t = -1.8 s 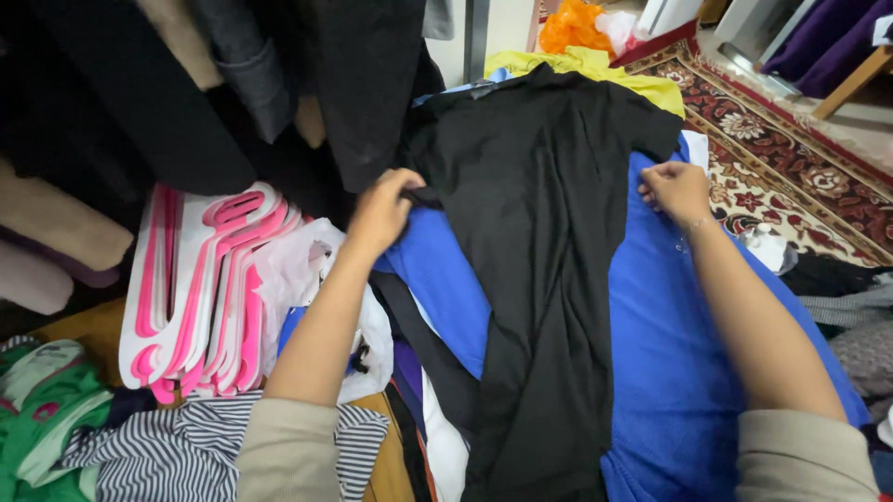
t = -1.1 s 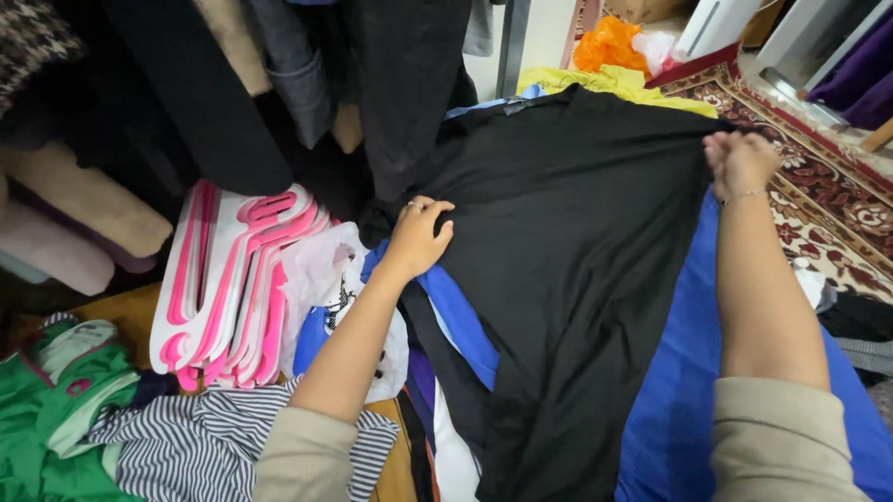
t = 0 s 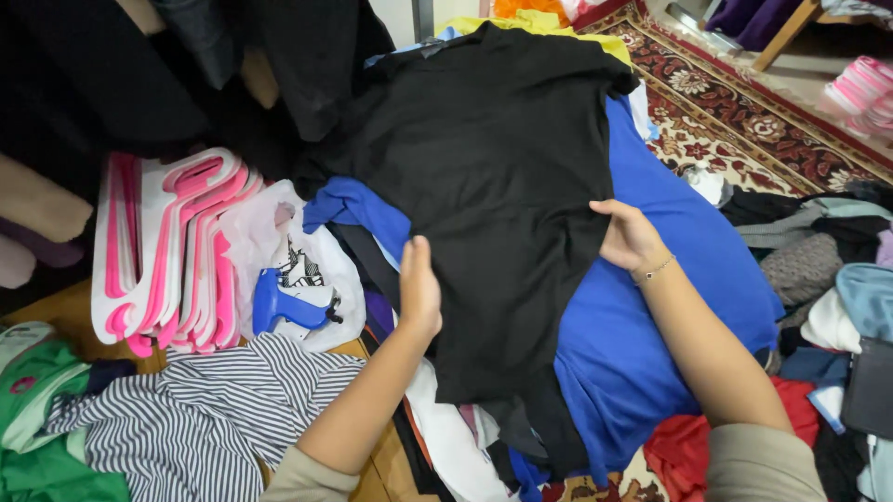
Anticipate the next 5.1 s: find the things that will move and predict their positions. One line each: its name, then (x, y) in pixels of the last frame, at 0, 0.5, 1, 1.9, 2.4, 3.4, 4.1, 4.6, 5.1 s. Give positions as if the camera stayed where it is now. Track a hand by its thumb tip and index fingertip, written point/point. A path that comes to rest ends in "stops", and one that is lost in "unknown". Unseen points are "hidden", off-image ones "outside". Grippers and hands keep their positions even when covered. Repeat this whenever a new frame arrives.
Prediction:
black T-shirt: (488, 188) (507, 194) (510, 193) (535, 194) (560, 206) (527, 210) (521, 202) (520, 182) (527, 172)
left hand: (421, 225)/(413, 233) (423, 245)/(421, 232) (474, 282)/(463, 250) (509, 328)/(517, 308) (548, 394)/(572, 369) (473, 275)/(484, 268) (474, 186)/(462, 163) (477, 174)/(465, 148) (486, 187)/(476, 154)
right hand: (590, 200)/(573, 192) (667, 215)/(657, 226) (659, 210)/(642, 204) (782, 232)/(791, 193) (750, 244)/(753, 225) (735, 231)/(728, 212) (614, 154)/(604, 121) (598, 95)/(608, 65) (580, 99)/(594, 80)

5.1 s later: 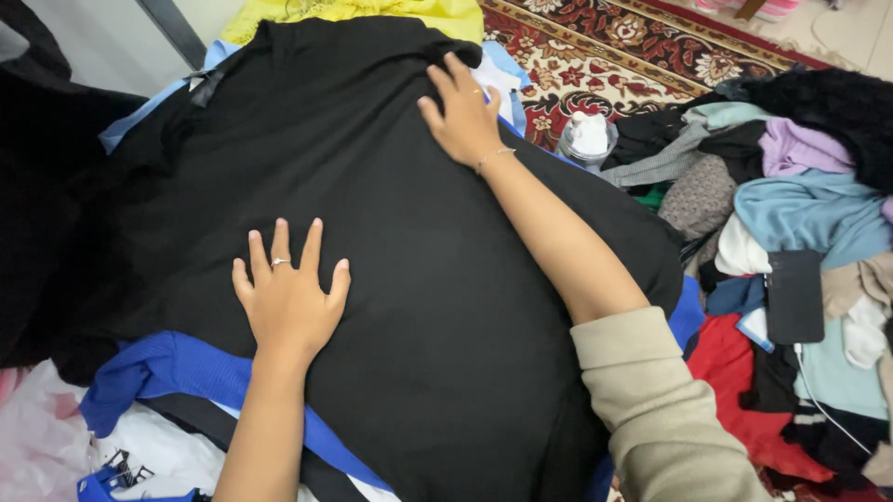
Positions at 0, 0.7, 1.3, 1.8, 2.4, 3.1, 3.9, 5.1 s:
black T-shirt: (384, 237) (380, 271) (388, 326) stops
left hand: (342, 267)/(315, 225) (509, 358)/(493, 288) (596, 468)/(592, 384) (589, 471)/(590, 400) (416, 433)/(362, 380) outside outside outside
right hand: (421, 102)/(430, 69) (493, 222)/(509, 171) (573, 250)/(595, 211) (567, 255)/(591, 214) (357, 345)/(335, 311) outside outside outside

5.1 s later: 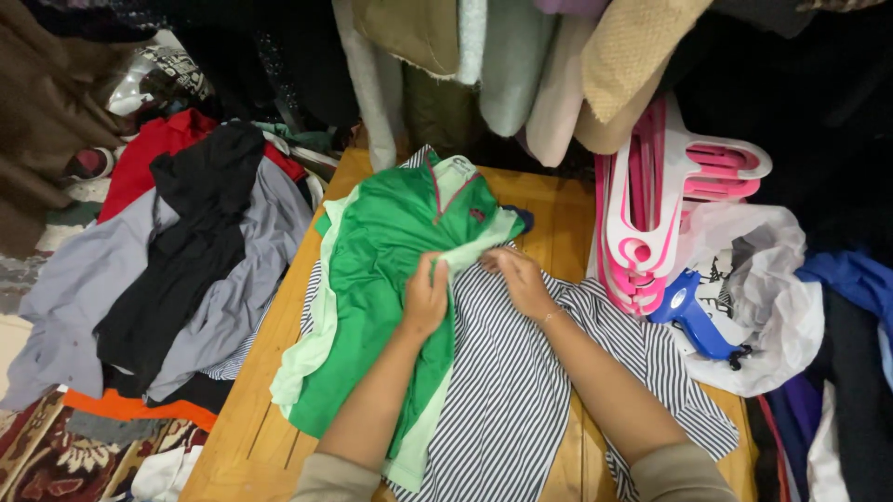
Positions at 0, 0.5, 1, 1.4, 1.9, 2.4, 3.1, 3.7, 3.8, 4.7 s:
green zip-neck shirt: (391, 293) (419, 309) (416, 302) (422, 291) (422, 293) (416, 295) (422, 295) (423, 296) (422, 294) (441, 297)
left hand: (439, 264)/(445, 256) (423, 246)/(425, 240) (365, 254)/(350, 256) (303, 245)/(304, 244) (305, 259)/(284, 248) (324, 249)/(294, 230) (327, 251)/(303, 228) (318, 250)/(309, 237) (318, 249)/(308, 233) (320, 278)/(321, 269)
right hand: (502, 253)/(482, 255) (511, 268)/(509, 249) (496, 267)/(503, 237) (529, 260)/(524, 225) (524, 244)/(551, 225) (507, 270)/(535, 227) (509, 263)/(510, 244) (542, 260)/(542, 248) (543, 262)/(540, 243) (565, 307)/(556, 264)

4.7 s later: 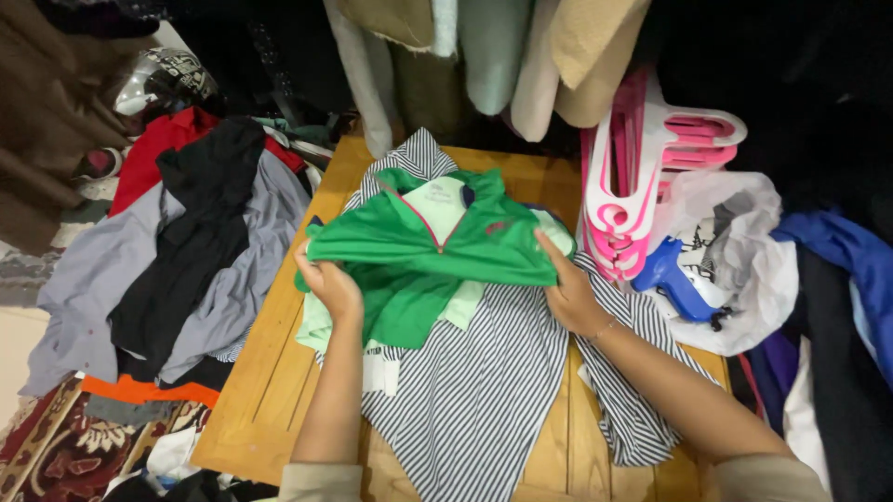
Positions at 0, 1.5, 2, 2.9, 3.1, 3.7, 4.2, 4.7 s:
green zip-neck shirt: (426, 258) (475, 320) (474, 310) (474, 311) (474, 310) (472, 310) (470, 311) (456, 313)
left hand: (317, 253)/(317, 244) (458, 270)/(451, 270) (456, 244)/(454, 222) (459, 243)/(462, 236) (460, 244)/(465, 238) (461, 244)/(466, 239) (453, 241)/(461, 234) (407, 258)/(393, 252)
right hand: (547, 270)/(537, 229) (593, 304)/(598, 302) (617, 274)/(596, 325) (639, 268)/(574, 299) (636, 271)/(563, 279) (640, 269)/(561, 277) (625, 270)/(559, 279) (510, 275)/(525, 255)

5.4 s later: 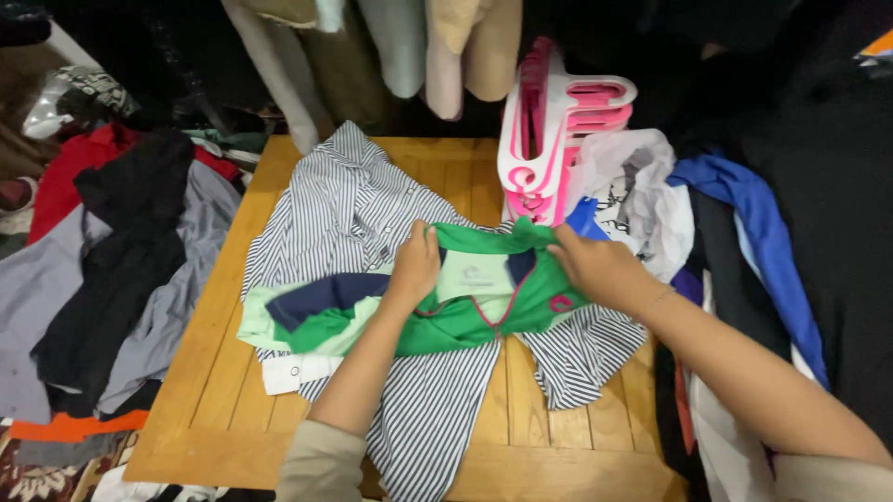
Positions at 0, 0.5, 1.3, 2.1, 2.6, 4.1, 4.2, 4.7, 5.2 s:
green zip-neck shirt: (440, 304) (464, 322) (467, 312) (467, 312) (467, 312) (467, 312) (467, 312) (460, 321) (455, 317)
blue tagging gun: (585, 220) (585, 220) (603, 226) (667, 218) (679, 210) (646, 242) (646, 244) (607, 263) (589, 270)
black-and-white striped tag: hidden hidden hidden hidden (608, 235) (618, 256) (617, 257) (571, 266) (553, 270)
left hand: (432, 230)/(433, 234) (488, 254)/(484, 251) (587, 233)/(611, 225) (572, 253)/(586, 232) (593, 242)/(594, 241) (591, 247)/(613, 238) (588, 247)/(612, 238) (514, 264)/(515, 255) (506, 263)/(517, 270)
right hand: (554, 252)/(560, 242) (613, 294)/(628, 288) (600, 248)/(613, 217) (658, 234)/(649, 222) (669, 219)/(651, 207) (627, 257)/(624, 240) (625, 259)/(622, 241) (585, 272)/(568, 264) (569, 277)/(548, 276)

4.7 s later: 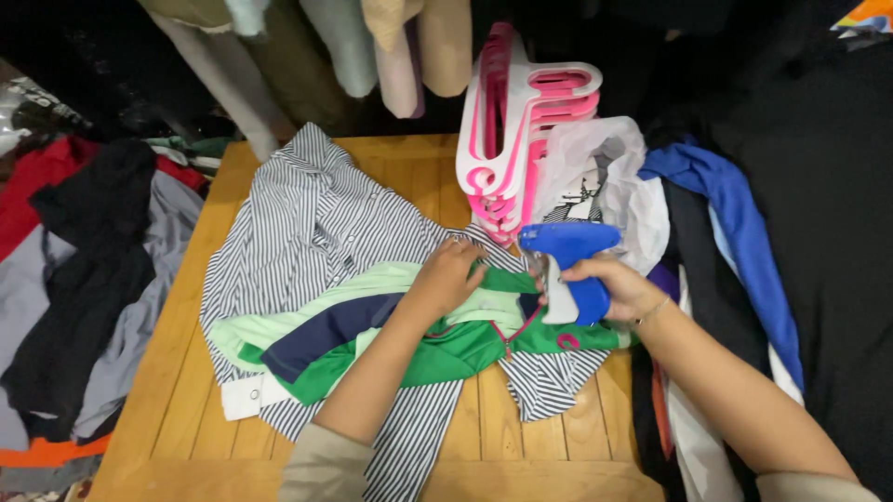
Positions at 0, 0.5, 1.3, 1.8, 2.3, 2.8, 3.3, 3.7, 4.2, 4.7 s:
blue tagging gun: (573, 265) (555, 274) (536, 287) stops
black-and-white striped tag: (537, 269) (518, 275) (504, 293) (502, 294) (500, 297) stops
right hand: (552, 276)/(536, 267) (534, 282)/(514, 280) (513, 296)/(504, 291) (510, 298)/(505, 295) (511, 301)/(505, 295) (515, 302)/(511, 300) (503, 295)/(503, 297) (502, 295)/(493, 314) (513, 292)/(520, 318) (515, 292)/(524, 315)

